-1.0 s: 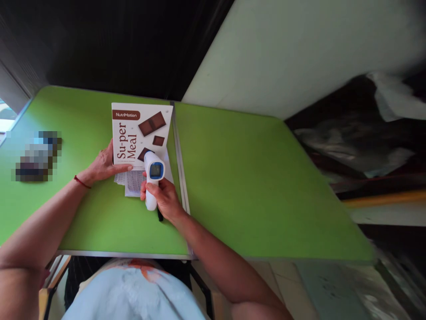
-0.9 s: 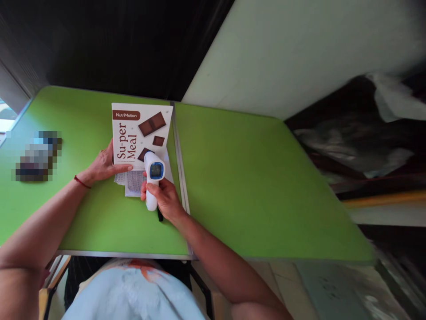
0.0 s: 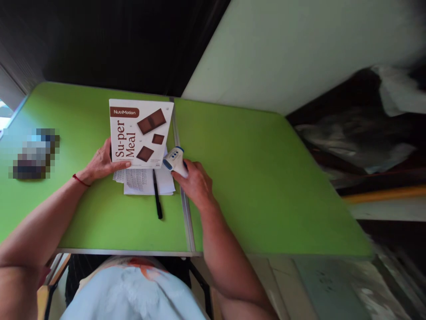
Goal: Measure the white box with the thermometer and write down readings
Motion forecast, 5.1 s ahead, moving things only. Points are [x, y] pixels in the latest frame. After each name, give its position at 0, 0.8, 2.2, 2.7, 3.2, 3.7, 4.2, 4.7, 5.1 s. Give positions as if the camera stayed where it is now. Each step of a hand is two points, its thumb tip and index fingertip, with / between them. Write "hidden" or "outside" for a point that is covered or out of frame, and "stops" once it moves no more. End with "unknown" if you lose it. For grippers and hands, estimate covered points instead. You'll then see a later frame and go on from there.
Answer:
white NutriMotion Super Meal box: [139, 133] [143, 132] [153, 135] [155, 130] stops
black pen: [156, 195] [162, 197] [187, 190] [183, 186] [185, 193] stops
left hand: [132, 166]/[123, 140] [134, 165]/[124, 140] [138, 167]/[125, 141] [142, 183]/[121, 143] [143, 190]/[122, 150] [143, 192]/[126, 151] stops
right hand: [173, 172]/[178, 164] [157, 187]/[151, 183] [157, 185]/[160, 187] [156, 182]/[159, 184] [158, 185]/[160, 190] stops

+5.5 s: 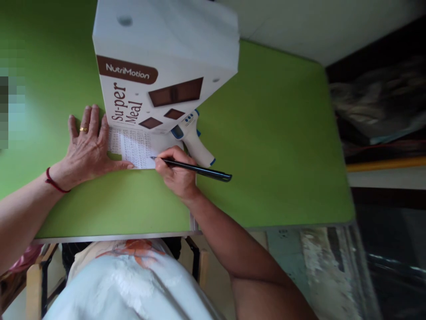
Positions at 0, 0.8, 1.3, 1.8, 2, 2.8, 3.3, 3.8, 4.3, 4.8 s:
white NutriMotion Super Meal box: [158, 70] [158, 70] [158, 70] [158, 70] [158, 70] [147, 80] [133, 74] [138, 76] stops
white and blue infrared thermometer: [192, 139] [192, 139] [192, 139] [192, 139] [192, 139] [192, 139] [224, 116] [161, 145] [156, 144] [155, 144]
black pen: [192, 167] [194, 167] [195, 169] [192, 168] [193, 168] [165, 194] stops
right hand: [156, 158]/[159, 163] [158, 157]/[161, 163] [159, 157]/[161, 164] [157, 157]/[159, 164] [158, 158]/[160, 163] [175, 150]/[159, 143] [184, 138]/[189, 124] [148, 152]/[144, 156] [142, 154]/[141, 155] [143, 155]/[141, 156]

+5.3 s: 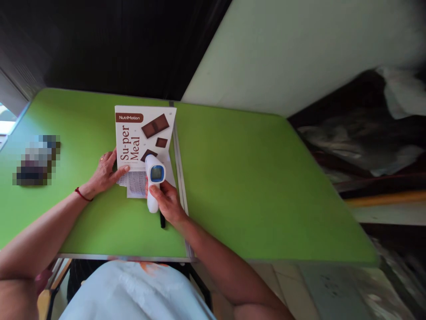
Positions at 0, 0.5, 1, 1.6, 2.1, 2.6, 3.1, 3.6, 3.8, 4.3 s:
white and blue infrared thermometer: [154, 180] [154, 181] [154, 180] [163, 178] [184, 165] [179, 168] [182, 174] stops
black pen: [162, 218] [162, 218] [162, 218] [162, 218] [162, 218] [162, 218] [166, 200] [175, 201] [181, 203] [175, 195]
left hand: [129, 168]/[127, 155] [129, 168]/[126, 153] [129, 168]/[127, 153] [131, 168]/[127, 153] [131, 167]/[126, 149] [132, 170]/[115, 137] [128, 174]/[116, 156] [150, 220]/[153, 196] [150, 226]/[150, 200] [131, 179]/[137, 168]
right hand: [147, 187]/[147, 189] [147, 187]/[147, 188] [147, 187]/[147, 188] [154, 185]/[157, 183] [174, 170]/[183, 164] [174, 174]/[181, 165] [158, 189]/[156, 185] unknown

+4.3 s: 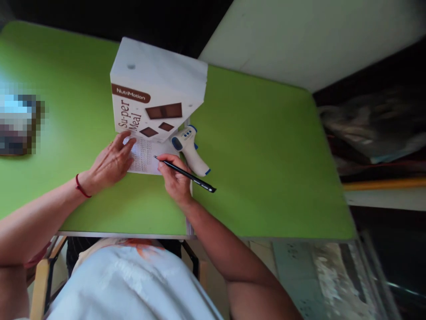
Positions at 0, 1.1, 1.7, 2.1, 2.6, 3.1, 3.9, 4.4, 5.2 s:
white and blue infrared thermometer: [190, 151] [190, 151] [190, 151] [190, 151] [190, 151] [190, 151] [190, 151] [190, 151] [182, 142]
black pen: [186, 173] [179, 176] [182, 176] [181, 176] [183, 176] [182, 177] [185, 176] [189, 178] [160, 172]
left hand: [128, 154]/[135, 142] [149, 205]/[150, 179] [150, 204]/[151, 179] [149, 205]/[150, 178] [149, 204]/[150, 177] [148, 204]/[150, 177] [148, 203]/[150, 178] [148, 201]/[148, 179] [122, 145]/[105, 110]
right hand: [159, 163]/[156, 160] [153, 169]/[156, 174] [155, 169]/[158, 174] [154, 168]/[158, 174] [156, 168]/[159, 174] [156, 168]/[159, 174] [159, 166]/[161, 172] [164, 163]/[163, 165] [179, 149]/[184, 140]

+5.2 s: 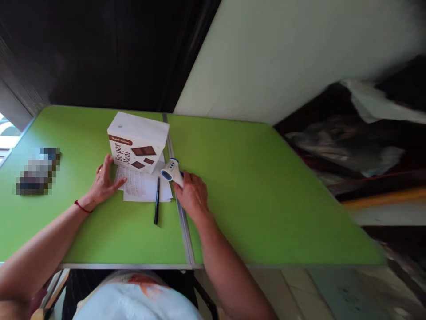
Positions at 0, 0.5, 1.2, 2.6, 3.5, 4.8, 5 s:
white NutriMotion Super Meal box: [137, 144] [141, 145] [145, 153] [141, 150] stops
white and blue infrared thermometer: [176, 174] [171, 171] [175, 174] [152, 189] [151, 189] [181, 171] [181, 171]
left hand: [125, 179]/[111, 153] [127, 180]/[117, 157] [125, 174]/[122, 163] [125, 174]/[124, 163] [126, 175]/[124, 162] [127, 176]/[123, 157] [127, 176]/[122, 156]
right hand: [175, 181]/[179, 172] [168, 178]/[168, 169] [171, 176]/[167, 177] [147, 198]/[146, 196] [147, 197]/[145, 197] [174, 177]/[177, 173] [175, 176]/[183, 173]

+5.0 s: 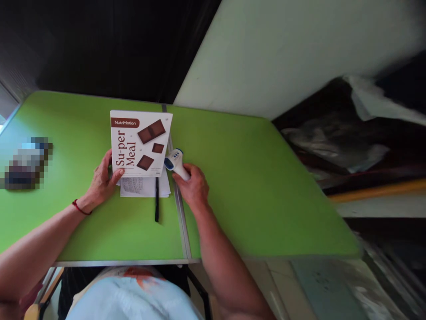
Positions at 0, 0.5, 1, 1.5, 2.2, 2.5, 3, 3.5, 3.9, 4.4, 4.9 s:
black pen: [157, 199] [157, 199] [157, 199] [159, 193] [224, 178] [175, 199] [172, 198] [171, 199] [172, 198] stops
right hand: [172, 170]/[180, 167] [163, 183]/[165, 163] [159, 179]/[162, 162] [166, 188]/[162, 190] [195, 183]/[199, 184] [152, 193]/[154, 193] stops

